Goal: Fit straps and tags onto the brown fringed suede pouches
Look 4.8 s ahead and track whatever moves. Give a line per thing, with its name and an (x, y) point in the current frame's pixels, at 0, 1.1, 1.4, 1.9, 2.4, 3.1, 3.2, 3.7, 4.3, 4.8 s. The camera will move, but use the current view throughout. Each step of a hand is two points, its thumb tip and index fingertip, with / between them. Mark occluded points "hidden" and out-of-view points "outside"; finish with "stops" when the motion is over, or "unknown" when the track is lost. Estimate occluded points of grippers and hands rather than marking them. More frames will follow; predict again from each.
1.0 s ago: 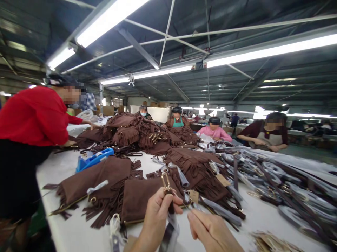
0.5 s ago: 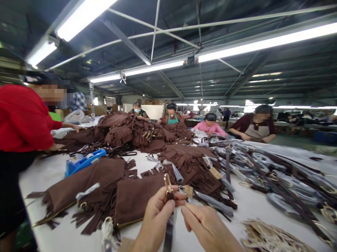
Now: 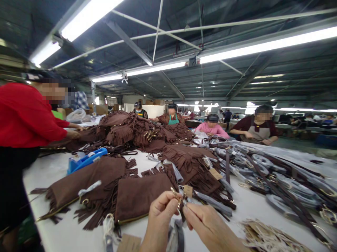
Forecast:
brown fringed suede pouch: (139, 196) (147, 194) (150, 193) (148, 191) (147, 193) (147, 193) (147, 193) (150, 194) (155, 195) (155, 195)
coiled strap with gold clasps: (176, 235) (182, 241) (184, 243) (170, 241) (169, 242) (169, 246) (169, 247) (169, 250) (167, 245) (171, 249)
left hand: (180, 200)/(183, 202) (134, 205)/(134, 209) (133, 193)/(134, 199) (130, 196)/(135, 193) (128, 220)/(141, 208) (135, 213)/(138, 208) (135, 213)/(137, 209) (133, 215)/(136, 215) (145, 200)/(148, 199) (155, 204)/(153, 205)

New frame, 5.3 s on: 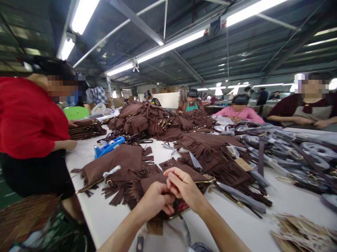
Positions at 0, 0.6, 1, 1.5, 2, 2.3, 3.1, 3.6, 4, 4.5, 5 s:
coiled strap with gold clasps: (191, 241) (183, 232) (183, 234) (184, 235) (184, 238) (184, 238) (184, 238) (185, 238) (188, 243) (193, 250) hidden
left hand: (175, 199)/(175, 197) (175, 189)/(172, 194) (167, 181)/(165, 175) (170, 187)/(169, 190) (166, 185)/(166, 193) (165, 187)/(166, 194) (164, 187)/(164, 194) (165, 188)/(163, 196) (165, 190)/(163, 198) (144, 205)/(149, 207) (155, 189)/(158, 196)
right hand: (168, 173)/(165, 177) (167, 176)/(165, 179) (165, 184)/(167, 190) (167, 181)/(167, 187) (169, 181)/(166, 183) (169, 183)/(165, 185) (167, 185)/(163, 189) (166, 185)/(169, 189) (165, 187)/(167, 192) (179, 215)/(178, 203) unknown

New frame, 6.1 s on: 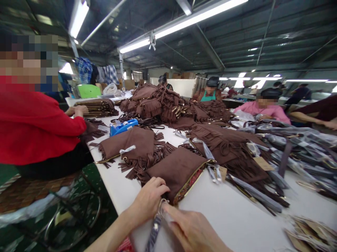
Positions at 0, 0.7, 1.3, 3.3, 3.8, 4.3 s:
brown fringed suede pouch: (176, 173) (175, 169) (126, 128) stops
brown fringed suede pouch: (213, 139) (213, 139) (213, 139) (218, 136) (173, 172) (189, 184)
left hand: (158, 195)/(169, 196) (160, 183)/(174, 182) (220, 208)/(225, 199) (179, 164)/(177, 168) (175, 165)/(173, 155) (180, 169)/(185, 152)
right hand: (173, 223)/(162, 214) (218, 168)/(211, 167) (224, 196)/(218, 197) (220, 130)/(221, 130) (189, 193)/(189, 194) (219, 203)/(219, 211)

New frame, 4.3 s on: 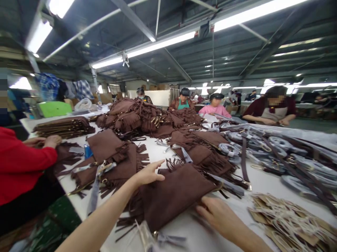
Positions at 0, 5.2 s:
brown fringed suede pouch: (174, 193) (173, 178)
left hand: (162, 179)/(166, 161) (180, 207)/(183, 192)
right hand: (200, 203)/(200, 211) (238, 191)/(237, 197)

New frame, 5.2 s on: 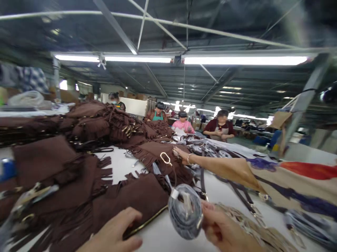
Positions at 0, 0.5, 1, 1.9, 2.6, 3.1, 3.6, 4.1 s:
brown fringed suede pouch: (134, 203) (124, 214) stops
coiled strap with gold clasps: (185, 210) (170, 251) (173, 246) (171, 238) (168, 239) (170, 239) (173, 247) outside
left hand: (139, 241)/(146, 218) (170, 226)/(173, 222) (146, 190)/(146, 196) (157, 201)/(156, 203) (154, 206)/(156, 200) (157, 208)/(161, 200) (158, 204)/(164, 206) (154, 200)/(162, 205)
right hand: (197, 209)/(196, 215) (181, 230)/(184, 249) (218, 226)/(219, 231) (169, 199)/(169, 206) (168, 204)/(167, 209) (168, 205)/(166, 210) (169, 199)/(165, 203) (157, 206)/(153, 207)

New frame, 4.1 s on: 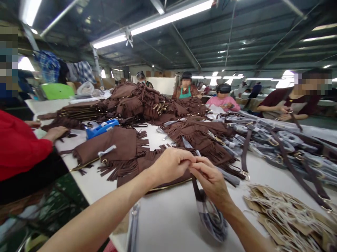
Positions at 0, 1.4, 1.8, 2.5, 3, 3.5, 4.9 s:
brown fringed suede pouch: (158, 172) (171, 167) (170, 166) (169, 166) (170, 168) (170, 167) (163, 163)
coiled strap with gold clasps: (212, 217) (192, 213) (191, 213) (181, 211) (175, 216) (179, 216) (183, 207)
left hand: (188, 163)/(197, 168) (144, 175)/(153, 177) (144, 183)/(160, 177) (147, 176)/(152, 175) (149, 180)/(154, 178) (149, 179)/(155, 176) (165, 180)/(164, 181)
right hand: (191, 169)/(187, 170) (160, 182)/(160, 186) (163, 186)/(163, 191) (156, 179)/(157, 184) (158, 181)/(158, 187) (159, 181)/(157, 188) (173, 159)/(172, 166)

